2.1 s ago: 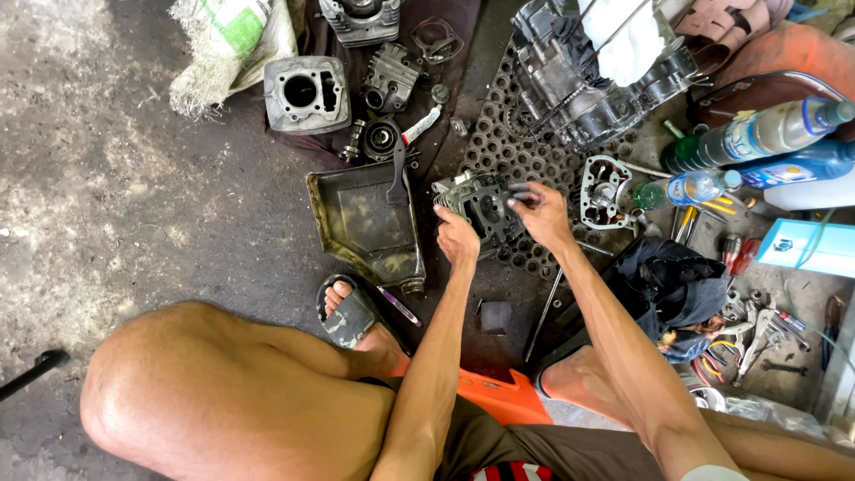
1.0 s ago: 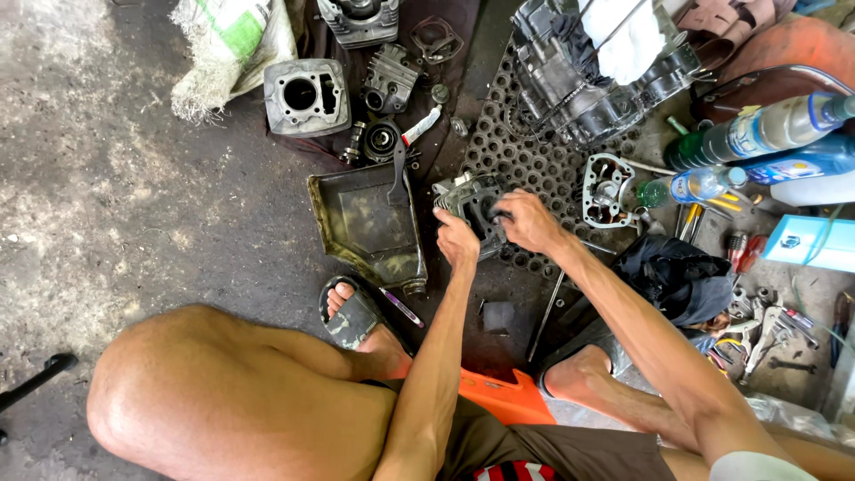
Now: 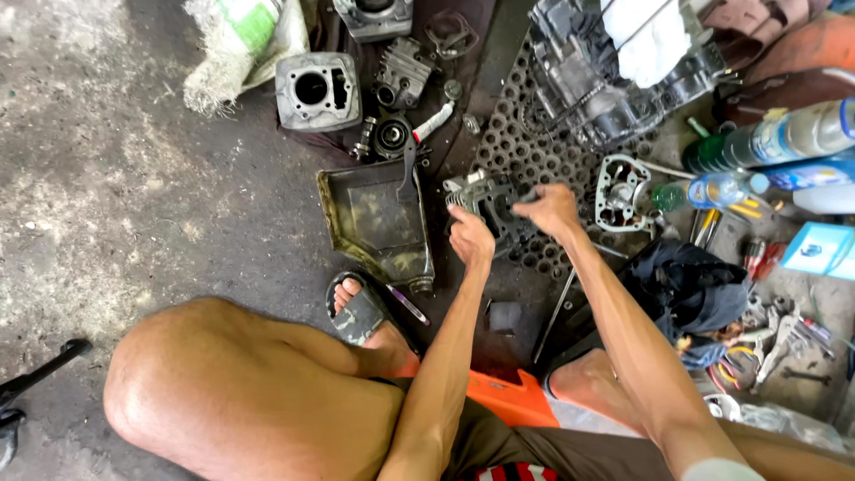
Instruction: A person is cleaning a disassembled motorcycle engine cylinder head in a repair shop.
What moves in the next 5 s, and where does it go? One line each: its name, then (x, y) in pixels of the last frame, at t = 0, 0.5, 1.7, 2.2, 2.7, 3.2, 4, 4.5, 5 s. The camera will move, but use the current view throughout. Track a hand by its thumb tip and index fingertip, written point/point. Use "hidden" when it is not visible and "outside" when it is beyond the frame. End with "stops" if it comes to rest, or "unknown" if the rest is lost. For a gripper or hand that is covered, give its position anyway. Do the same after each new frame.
right hand: (514, 210)/(525, 212) (516, 208)/(525, 204) (516, 211)/(524, 207) (524, 207)/(527, 201) (520, 198)/(526, 192) (519, 200)/(522, 192) (520, 194)/(527, 186) (514, 204)/(520, 199) (514, 212)/(521, 211)

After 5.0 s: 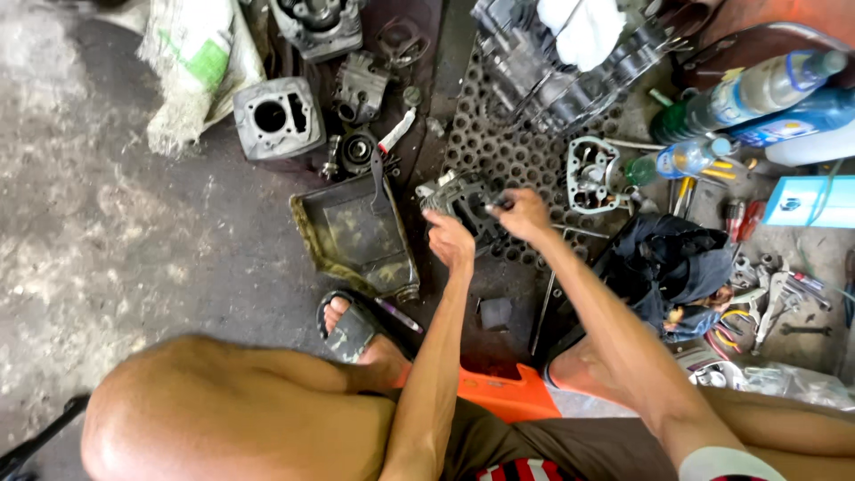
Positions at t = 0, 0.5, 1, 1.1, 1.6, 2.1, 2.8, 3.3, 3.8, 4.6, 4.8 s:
grimy finned cylinder head: (464, 208) (461, 209) (460, 210) (457, 212) (453, 212) (456, 214) (458, 219) (456, 220) (451, 223) (451, 215) (451, 213)
small dark folded sandpaper piece: (502, 202) (502, 214) (499, 224) (489, 214) (479, 198) (482, 205) (493, 195) (483, 231) (468, 230) (462, 222) (473, 218)
left hand: (427, 213)/(454, 229) (425, 211)/(456, 228) (420, 216)/(450, 230) (422, 217)/(450, 231) (423, 219)/(450, 234) (422, 222)/(451, 235) (417, 236)/(438, 246) (415, 243)/(437, 252) (412, 247)/(436, 254) (413, 240)/(441, 246) (415, 234)/(443, 238)
right hand: (487, 211)/(494, 209) (486, 217)/(495, 214) (479, 224)/(488, 225) (467, 215)/(477, 215) (465, 195)/(475, 191) (468, 208)/(475, 208) (485, 201)/(488, 193) (478, 246)/(477, 240) (466, 238)/(467, 237) (457, 225)/(451, 220) (475, 229)/(470, 227)

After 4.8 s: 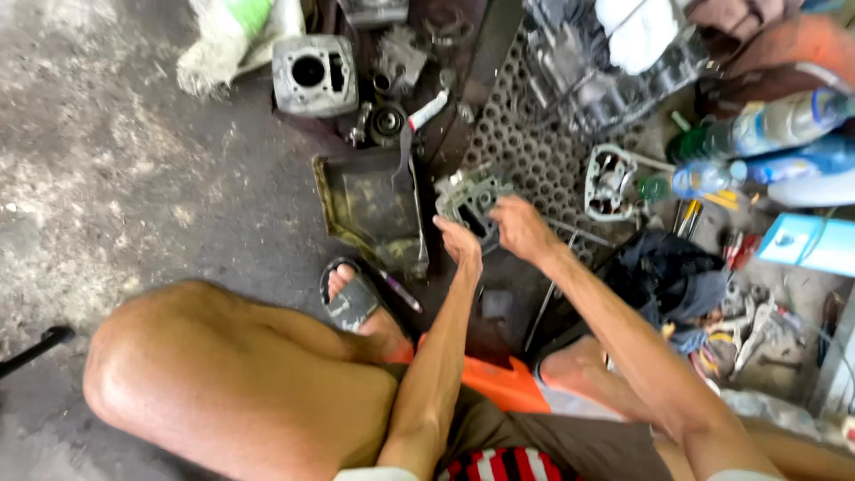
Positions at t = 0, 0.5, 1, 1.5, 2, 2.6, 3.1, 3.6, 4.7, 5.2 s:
grimy finned cylinder head: (473, 203) (473, 207) (477, 213) (479, 213) (483, 211) (485, 215) (482, 214) (485, 218) (489, 212) (481, 206)
small dark folded sandpaper piece: (494, 210) (475, 219) (499, 215) (508, 209) (513, 223) (564, 223) hidden hidden hidden hidden
black cloth rag: (671, 278) (671, 278) (671, 278) (671, 278) (671, 278) (671, 278) (671, 278) (679, 295) (631, 267) (614, 252)
left hand: (436, 217)/(459, 228) (433, 222)/(458, 235) (441, 223)/(461, 237) (440, 221)/(462, 235) (442, 218)/(463, 232) (438, 222)/(456, 237) (436, 222)/(448, 238) (441, 222)/(451, 241) (449, 212)/(456, 224) (452, 209)/(471, 228)
right hand: (495, 221)/(490, 219) (471, 225)/(473, 228) (499, 230)/(497, 222) (512, 225)/(507, 221) (516, 238)/(512, 236) (551, 223)/(555, 218) (600, 277)/(625, 270) (697, 291)/(703, 290) (532, 244)/(533, 247) (515, 219)/(509, 205)

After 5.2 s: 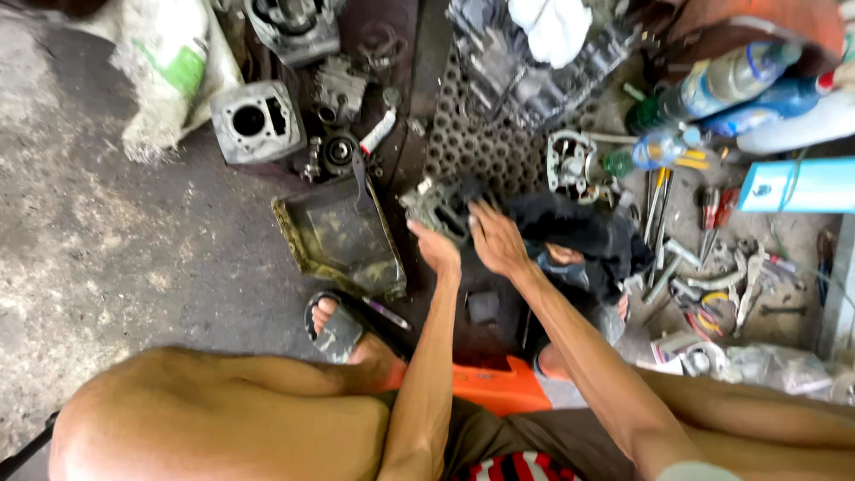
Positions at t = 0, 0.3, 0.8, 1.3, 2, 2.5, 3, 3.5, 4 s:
black cloth rag: (577, 234) (574, 229) (572, 227) (566, 234) (553, 229) (564, 234) (558, 236) (568, 245) (563, 240)
right hand: (474, 218)/(467, 205) (474, 215)/(469, 204) (461, 192)/(462, 179) (477, 209)/(459, 216) (436, 208)/(433, 192) (448, 200)/(450, 185) (449, 242)/(434, 223) (476, 229)/(473, 215) (478, 227)/(476, 211)

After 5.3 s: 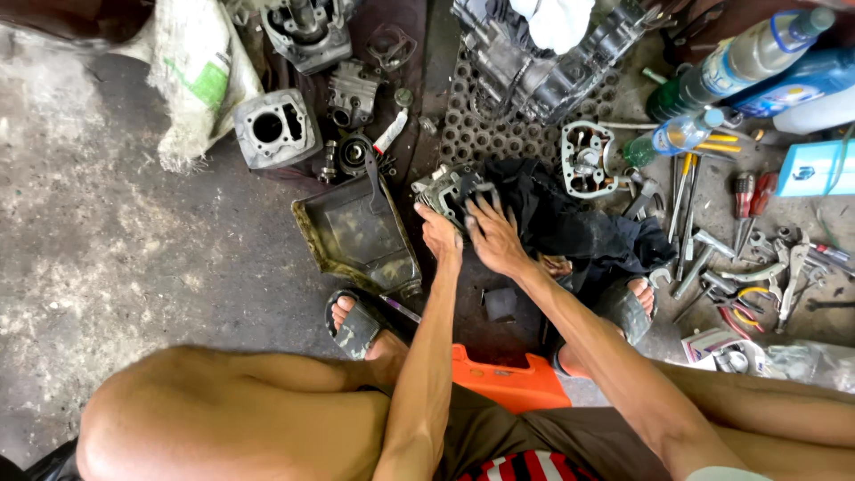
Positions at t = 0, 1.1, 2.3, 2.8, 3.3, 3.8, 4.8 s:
left hand: (416, 207)/(442, 221) (415, 203)/(444, 221) (418, 201)/(446, 216) (412, 201)/(439, 215) (411, 208)/(437, 222) (413, 207)/(436, 222) (404, 213)/(421, 227)
right hand: (469, 219)/(465, 204) (477, 227)/(452, 218) (463, 225)/(452, 210) (455, 232)/(441, 215) (483, 242)/(479, 225) (494, 220)/(512, 178) (460, 200)/(465, 200)

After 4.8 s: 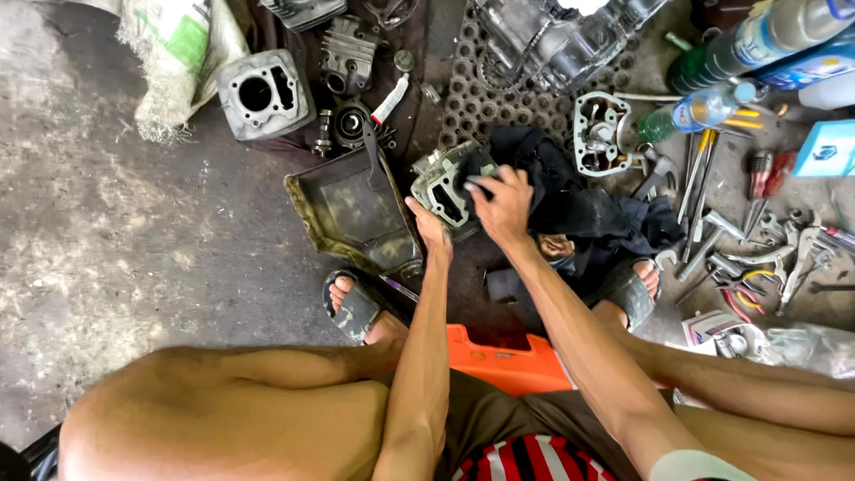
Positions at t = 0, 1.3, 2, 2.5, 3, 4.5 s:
black cloth rag: (574, 207) (576, 209) (571, 209) (580, 202) (587, 218) (593, 220)
right hand: (470, 186)/(474, 186) (472, 185)/(473, 183) (455, 187)/(442, 163) (467, 177)/(465, 153) (483, 183)/(488, 160) (474, 239)/(462, 216)

